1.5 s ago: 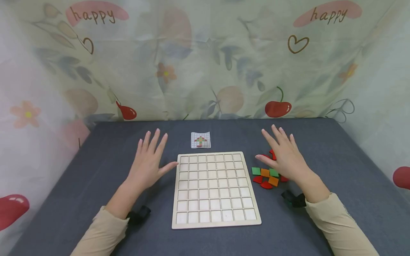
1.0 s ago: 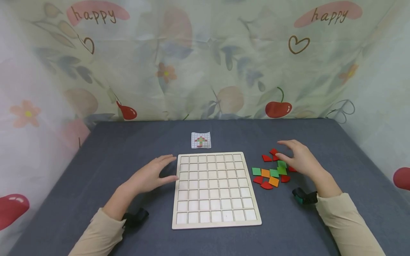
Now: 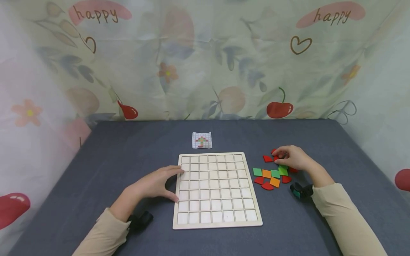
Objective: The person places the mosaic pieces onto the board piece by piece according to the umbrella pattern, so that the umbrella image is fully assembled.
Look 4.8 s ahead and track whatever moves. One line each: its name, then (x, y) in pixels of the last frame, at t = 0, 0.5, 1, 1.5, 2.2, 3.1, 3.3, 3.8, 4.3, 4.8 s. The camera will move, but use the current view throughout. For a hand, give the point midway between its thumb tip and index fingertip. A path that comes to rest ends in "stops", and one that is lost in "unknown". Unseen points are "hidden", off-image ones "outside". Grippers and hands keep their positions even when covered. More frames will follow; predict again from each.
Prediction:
red triangle tile: (277, 159) (277, 158) (273, 155) (254, 155) (232, 160) (214, 164) (213, 166) stops
right hand: (272, 158) (272, 158) (269, 155) (251, 156) (230, 159) (215, 163) (213, 164) (212, 166) (215, 163) (242, 155)

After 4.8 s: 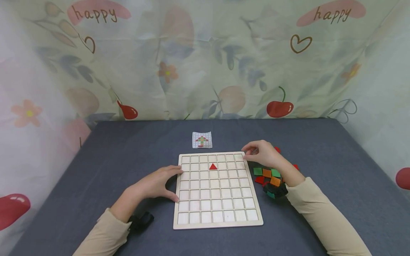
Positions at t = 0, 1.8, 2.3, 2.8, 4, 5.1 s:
red quarter-circle tile: hidden (260, 155) (250, 158) (240, 163) (224, 171) (223, 174)
right hand: (242, 154) (256, 156) (245, 159) (235, 163) (220, 171) (224, 170)

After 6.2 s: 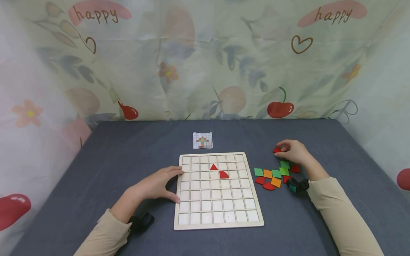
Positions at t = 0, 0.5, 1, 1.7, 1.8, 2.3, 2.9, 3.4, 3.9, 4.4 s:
red quarter-circle tile: (277, 151) (277, 151) (272, 150) (256, 159) (254, 160) (247, 168) (239, 178) (236, 182) stops
right hand: (273, 150) (272, 151) (267, 150) (252, 158) (250, 160) (244, 168) (236, 177) (233, 181) (232, 181) (255, 165)

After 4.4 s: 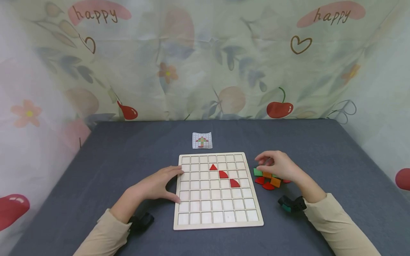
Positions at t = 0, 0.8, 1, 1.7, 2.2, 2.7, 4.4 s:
green square tile: (258, 172) (257, 170) (257, 166) (251, 162) (238, 164) (227, 169) (214, 174)
right hand: (254, 165) (253, 170) (252, 166) (246, 162) (236, 164) (225, 169) (213, 175)

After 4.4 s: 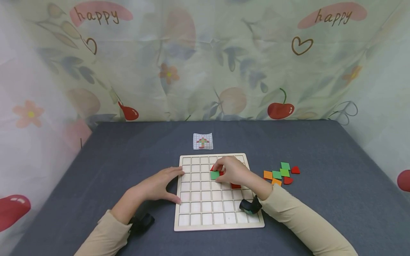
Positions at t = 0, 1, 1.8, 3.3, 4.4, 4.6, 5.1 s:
green square tile: (285, 166) (285, 166) (285, 166) (278, 160) (251, 167) (248, 169) (241, 172)
right hand: (214, 175) (236, 166) (275, 165) (275, 161) (250, 168) (248, 169) (241, 172)

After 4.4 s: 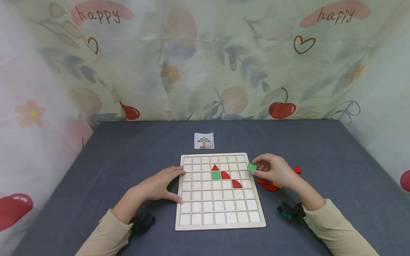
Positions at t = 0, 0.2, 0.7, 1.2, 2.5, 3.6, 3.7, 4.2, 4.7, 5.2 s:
green square tile: (252, 167) (249, 169) (242, 172) (234, 178) (226, 184) stops
orange square tile: (268, 174) (268, 174) (268, 174) (268, 174) (268, 174) (268, 174) (268, 174) (268, 174) (268, 172) (259, 169)
right hand: (251, 168) (249, 169) (242, 172) (233, 177) (227, 183) (263, 170) (264, 171) (264, 173) (264, 171) (256, 169)

